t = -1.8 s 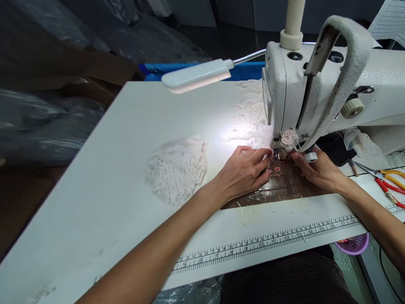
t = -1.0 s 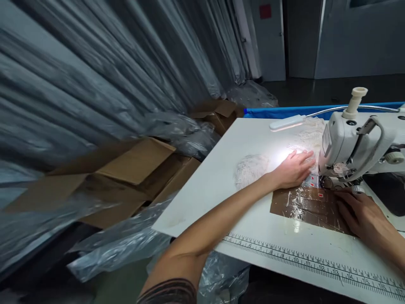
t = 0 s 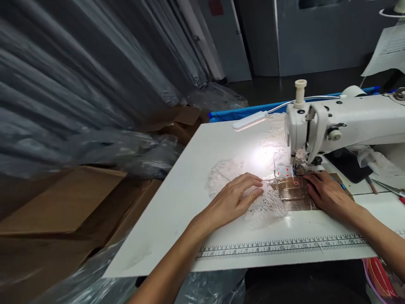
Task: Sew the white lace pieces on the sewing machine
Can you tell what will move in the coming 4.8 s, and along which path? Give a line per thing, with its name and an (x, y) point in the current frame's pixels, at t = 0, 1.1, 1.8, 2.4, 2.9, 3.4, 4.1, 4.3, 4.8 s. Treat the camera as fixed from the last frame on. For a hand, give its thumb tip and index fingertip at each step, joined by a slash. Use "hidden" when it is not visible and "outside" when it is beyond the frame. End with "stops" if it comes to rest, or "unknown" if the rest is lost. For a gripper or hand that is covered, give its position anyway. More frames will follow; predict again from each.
white lace piece: (263, 205) (305, 231) (303, 236) (286, 217) (275, 205) (276, 204) (284, 205) (285, 199) (279, 188)
left hand: (259, 187)/(261, 188) (315, 204)/(318, 175) (300, 205)/(302, 184) (287, 189)/(288, 180) (292, 187)/(294, 187) (292, 183)/(292, 184) (294, 190)/(291, 190) (288, 178)/(287, 186) (286, 184)/(283, 178)
right hand: (310, 183)/(303, 177) (311, 192)/(294, 201) (318, 236)/(309, 224) (302, 214)/(300, 213) (307, 180)/(302, 180) (297, 188)/(292, 182) (299, 193)/(298, 197) (297, 191)/(296, 194) (304, 180)/(303, 183)

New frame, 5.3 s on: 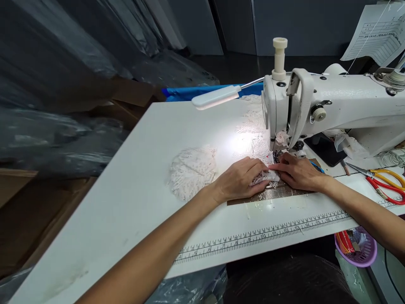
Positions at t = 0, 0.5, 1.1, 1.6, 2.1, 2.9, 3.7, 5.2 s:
left hand: (267, 179)/(267, 172) (270, 184)/(272, 183) (269, 179)/(271, 180) (271, 181)/(274, 182) (272, 180)/(270, 176) (271, 180)/(274, 180) (272, 179)/(273, 181) (269, 174)/(270, 168)
right hand: (280, 172)/(268, 168) (289, 170)/(279, 172) (284, 175)/(272, 171) (288, 175)/(274, 171) (288, 185)/(272, 179) (288, 184)/(275, 178) (284, 191)/(271, 186) (286, 187)/(273, 180)

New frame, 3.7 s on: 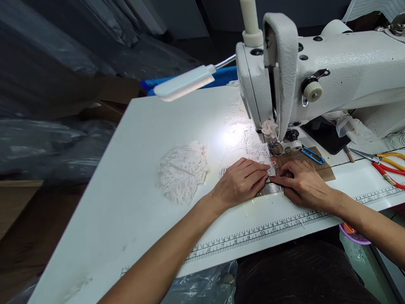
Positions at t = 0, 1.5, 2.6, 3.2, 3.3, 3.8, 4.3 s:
white lace piece: (257, 163) (257, 163) (257, 160) (255, 157) stops
left hand: (267, 174)/(268, 176) (263, 169)/(264, 162) (265, 171)/(268, 159) (264, 167)/(269, 155) stops
right hand: (283, 185)/(268, 180) (284, 181)/(270, 174) (283, 181)/(269, 173) (284, 176)/(269, 168) stops

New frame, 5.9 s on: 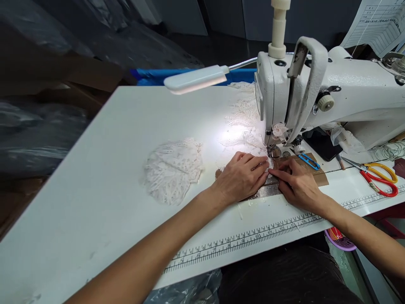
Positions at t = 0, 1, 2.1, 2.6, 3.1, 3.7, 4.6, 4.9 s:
left hand: (267, 170)/(268, 165) (267, 163)/(268, 155) (264, 159)/(267, 161) (266, 162)/(268, 164) (268, 164)/(268, 166) (268, 162)/(269, 164) (268, 164)/(271, 163) (268, 166)/(272, 163)
right hand: (281, 178)/(267, 170) (280, 170)/(267, 162) (277, 172)/(267, 164) (276, 174)/(266, 167) (283, 164)/(273, 161) (285, 163)/(273, 163) (279, 174)/(268, 169) (284, 164)/(272, 161)

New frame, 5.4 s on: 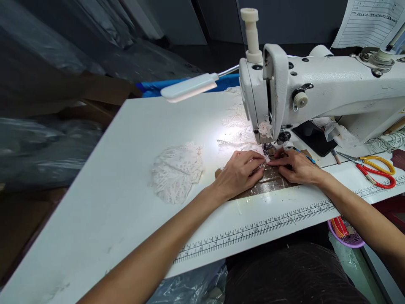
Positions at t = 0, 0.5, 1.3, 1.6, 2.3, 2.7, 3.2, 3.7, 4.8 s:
blue thread snips: (310, 159) (310, 159) (310, 159) (310, 159) (307, 155) (275, 152) (267, 154) (266, 152) (301, 150)
left hand: (262, 165)/(266, 163) (262, 159)/(264, 161) (263, 162)/(264, 164) (262, 161)/(263, 164) (263, 159)/(264, 159) (264, 155)/(259, 149) (261, 154)/(256, 146) (261, 153)/(257, 145) (260, 158)/(262, 163)
right hand: (279, 166)/(266, 164) (276, 168)/(264, 167) (278, 161)/(266, 158) (278, 163)/(265, 161) (298, 154)/(301, 159) (276, 155)/(282, 160) (265, 152)/(272, 152) (263, 151)/(271, 151) (277, 158)/(270, 160)

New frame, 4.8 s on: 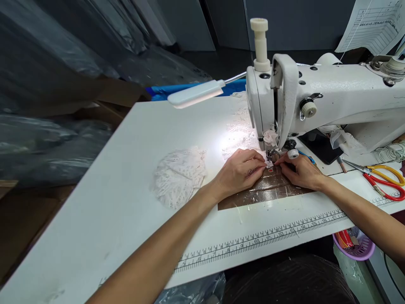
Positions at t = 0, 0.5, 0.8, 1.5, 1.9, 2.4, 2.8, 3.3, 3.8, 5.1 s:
left hand: (263, 166)/(266, 170) (261, 163)/(265, 166) (263, 165)/(267, 168) (266, 166)/(267, 168) (266, 167)/(267, 169) (264, 172)/(267, 171) (263, 173)/(268, 166) (263, 173)/(267, 164) (262, 172)/(267, 163) (260, 162)/(266, 156)
right hand: (280, 165)/(273, 167) (281, 171)/(270, 170) (279, 173)/(267, 171) (286, 162)/(273, 163) (280, 171)/(267, 169) (278, 173)/(268, 168) (276, 171)/(268, 164) (279, 157)/(277, 164) (284, 152)/(282, 164) (290, 163)/(285, 159)

